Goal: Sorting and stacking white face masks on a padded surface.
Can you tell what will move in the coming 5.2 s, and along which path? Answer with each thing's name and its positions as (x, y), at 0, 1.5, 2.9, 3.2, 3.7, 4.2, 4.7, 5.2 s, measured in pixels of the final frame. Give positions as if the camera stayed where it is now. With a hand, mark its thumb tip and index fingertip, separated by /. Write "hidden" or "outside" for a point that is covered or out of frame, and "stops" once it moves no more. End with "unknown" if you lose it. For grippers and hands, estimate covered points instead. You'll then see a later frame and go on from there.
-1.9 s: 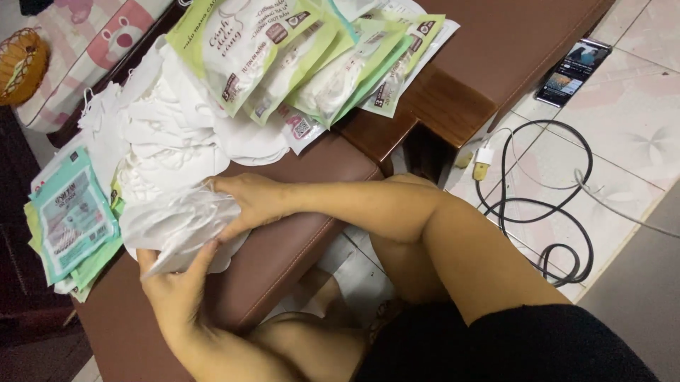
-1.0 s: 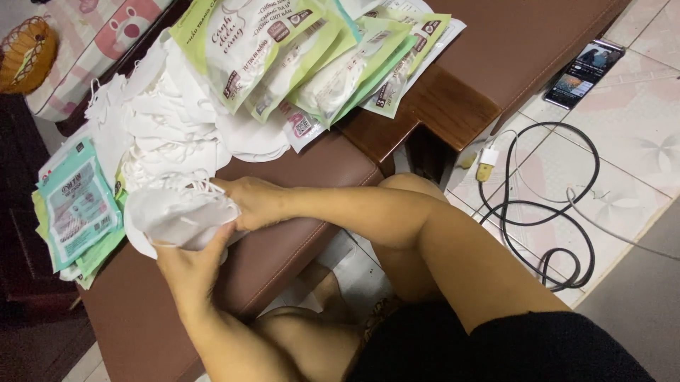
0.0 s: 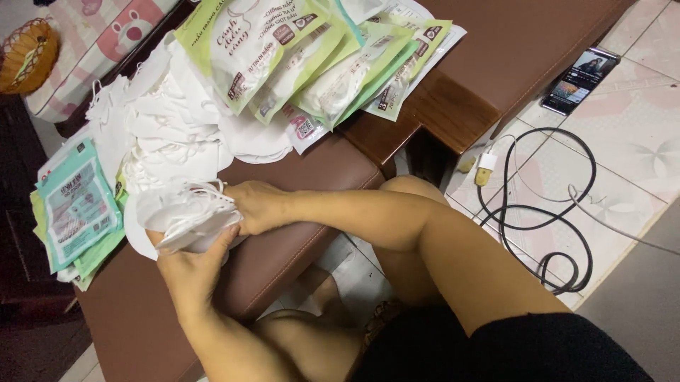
stack of white face masks: (191, 218) (169, 225) (175, 227) stops
left hand: (245, 228)/(175, 216) (144, 229)/(151, 215) (141, 231)/(147, 219) (149, 230)/(151, 218) (149, 230)/(150, 218) (151, 231)/(152, 218) (154, 230)/(155, 218) (153, 230)/(158, 218)
right hand: (238, 232)/(229, 204) (222, 215)/(196, 189) (216, 203)/(200, 191) (213, 188)/(202, 185) (212, 191)/(203, 188) (207, 205)/(190, 172) (209, 207)/(195, 183) (213, 206)/(205, 191)

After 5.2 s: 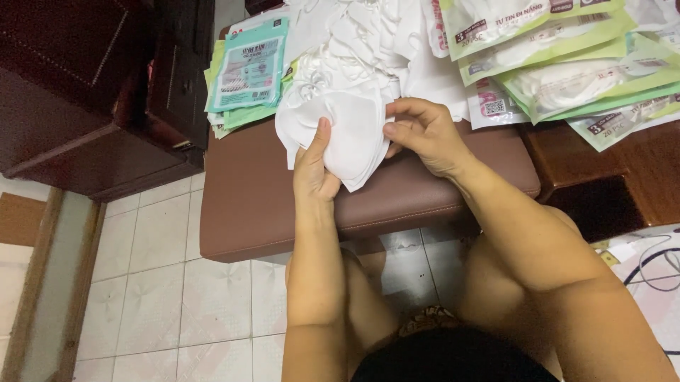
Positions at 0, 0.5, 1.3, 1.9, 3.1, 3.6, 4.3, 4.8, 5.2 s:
stack of white face masks: (342, 132) (341, 132) (342, 131) (343, 130) (343, 132) (343, 133) (343, 132) (349, 131) (385, 95)
left hand: (323, 121)/(324, 114) (323, 121)/(328, 114) (324, 119)/(326, 111) (325, 119)/(326, 112) (326, 121)/(326, 113) (328, 120)/(326, 112) (327, 120)/(325, 111) (341, 123)/(322, 116) (277, 131)/(259, 127)
right hand: (386, 128)/(384, 112) (384, 138)/(383, 114) (386, 126)/(385, 113) (385, 129)/(395, 93) (387, 125)/(386, 108) (386, 127)/(389, 105) (387, 126)/(388, 100) (376, 135)/(400, 75) (405, 101)/(418, 87)

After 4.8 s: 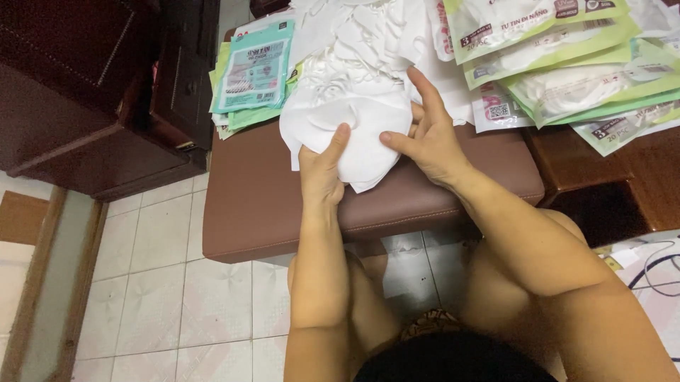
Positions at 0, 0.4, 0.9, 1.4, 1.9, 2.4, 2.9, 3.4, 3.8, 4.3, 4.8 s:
stack of white face masks: (353, 133) (389, 98) (388, 105) (384, 110) (372, 119) (368, 133) (370, 145) (369, 134) (360, 126) (368, 129) (354, 128)
single white face mask: hidden (314, 126) (314, 126) (317, 124) (351, 116) (356, 126) (362, 142) (367, 131) (360, 127) hidden hidden
left hand: (345, 125)/(326, 118) (281, 133)/(264, 128) (299, 145)/(273, 137) (299, 131)/(286, 125) (380, 156)/(394, 145) (375, 154)/(391, 163) (369, 170)/(393, 168) (365, 157)/(359, 146) (375, 148)/(334, 115) (387, 174)/(335, 113) (369, 146)/(332, 116)
right hand: (381, 137)/(405, 78) (409, 104)/(423, 91) (408, 110)/(420, 97) (404, 114)/(415, 101) (395, 124)/(404, 111) (391, 136)/(396, 124) (390, 139)/(391, 124) (394, 126)/(397, 113) (389, 133)/(396, 111) (390, 153)/(391, 105) (381, 146)/(393, 100)

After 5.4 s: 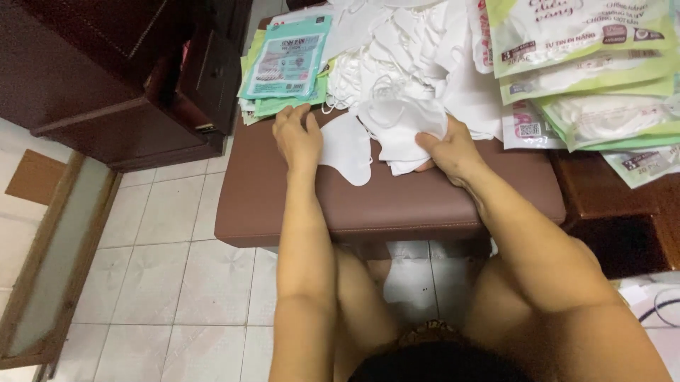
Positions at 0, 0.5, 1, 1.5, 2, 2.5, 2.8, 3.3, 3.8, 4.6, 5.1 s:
stack of white face masks: (402, 132) (407, 130) (405, 128) (399, 136) (390, 125) (370, 173) (374, 170) (372, 174) (353, 168) (365, 142) (377, 111)
teal mask pouch: (287, 59) (295, 57) (331, 90) (313, 194) (299, 185) (307, 179) (311, 174) (329, 169) (348, 154) (371, 135) (388, 108)
left hand: (314, 117)/(312, 108) (320, 87)/(306, 82) (278, 142)/(284, 133) (326, 218)/(322, 195) (321, 193)/(323, 185) (335, 167)/(319, 157) (326, 164)/(320, 154) (347, 160)/(340, 143) (383, 166)/(385, 142) (409, 175)/(413, 154) (370, 162)/(351, 150)
right hand: (415, 135)/(422, 118) (419, 132)/(424, 117) (417, 131)/(422, 119) (410, 137)/(418, 123) (404, 142)/(408, 123) (392, 175)/(389, 157) (404, 174)/(394, 155) (383, 179)/(381, 158) (382, 179)/(378, 164) (386, 176)/(384, 166) (395, 152)/(394, 135)

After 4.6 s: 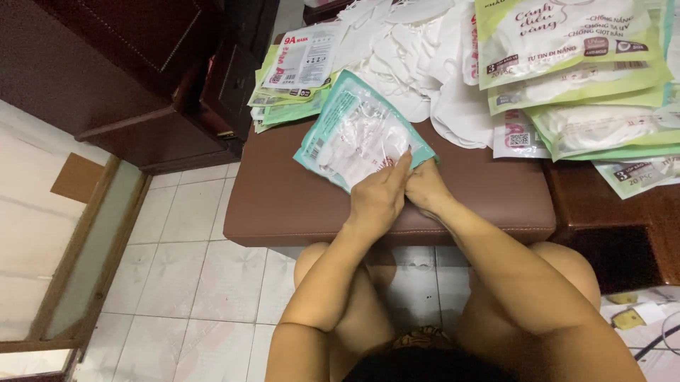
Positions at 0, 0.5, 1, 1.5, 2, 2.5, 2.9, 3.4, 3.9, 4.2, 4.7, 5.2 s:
stack of white face masks: (367, 143) (378, 114) (353, 118) (370, 130) (394, 154) hidden hidden hidden hidden hidden hidden hidden
teal mask pouch: (361, 136) (378, 110) (350, 111) (369, 122) (394, 149) (400, 174) (400, 176) (398, 188) (407, 188) (412, 173) (421, 169) outside
left hand: (406, 175)/(410, 155) (370, 163)/(354, 151) (371, 165)/(370, 163) (371, 189)/(368, 174) (370, 181)/(367, 169) (360, 180)/(370, 159) (399, 199)/(394, 172) (373, 197)/(356, 175) (378, 196)/(362, 173) (387, 191)/(367, 161) (391, 201)/(351, 168) (402, 179)/(393, 154)
right hand: (389, 177)/(388, 167) (395, 153)/(395, 137) (424, 131)/(434, 122) (413, 152)/(412, 133) (417, 158)/(421, 140) (432, 178)/(418, 156) (396, 193)/(385, 170) (422, 185)/(428, 159) (413, 179)/(415, 154) (426, 187)/(457, 150) (446, 180)/(453, 162) outside

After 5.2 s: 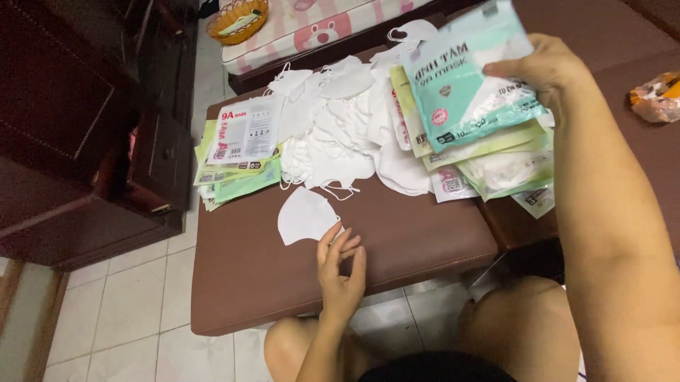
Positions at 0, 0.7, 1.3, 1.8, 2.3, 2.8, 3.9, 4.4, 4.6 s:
teal mask pouch: (473, 76) (493, 95) stops
white 9A mask pouch: (244, 131) (244, 131) (244, 131) (244, 131) (244, 131) (244, 131) (244, 131) (227, 118) (226, 138)
bunch of loose white face masks: (317, 136) (317, 136) (328, 139) (322, 165) (308, 211) (299, 219) stops
small bundle of white face masks: hidden hidden hidden hidden hidden (297, 129) (298, 116) (284, 130) (280, 114)
left hand: (361, 253)/(348, 230) (342, 163)/(306, 112) (322, 138)/(316, 124) (324, 173)/(326, 167) (313, 246)/(307, 230) (255, 185)/(252, 188) (261, 183)/(241, 176) (259, 184)/(250, 180) (261, 186)/(255, 182)
right hand: (494, 76)/(509, 48) (377, 223)/(373, 213) (378, 223)/(374, 216) (380, 223)/(375, 217) (385, 219)/(385, 214) (343, 187)/(341, 181) (284, 129)/(303, 105) (311, 142)/(302, 122) (312, 126)/(300, 105)

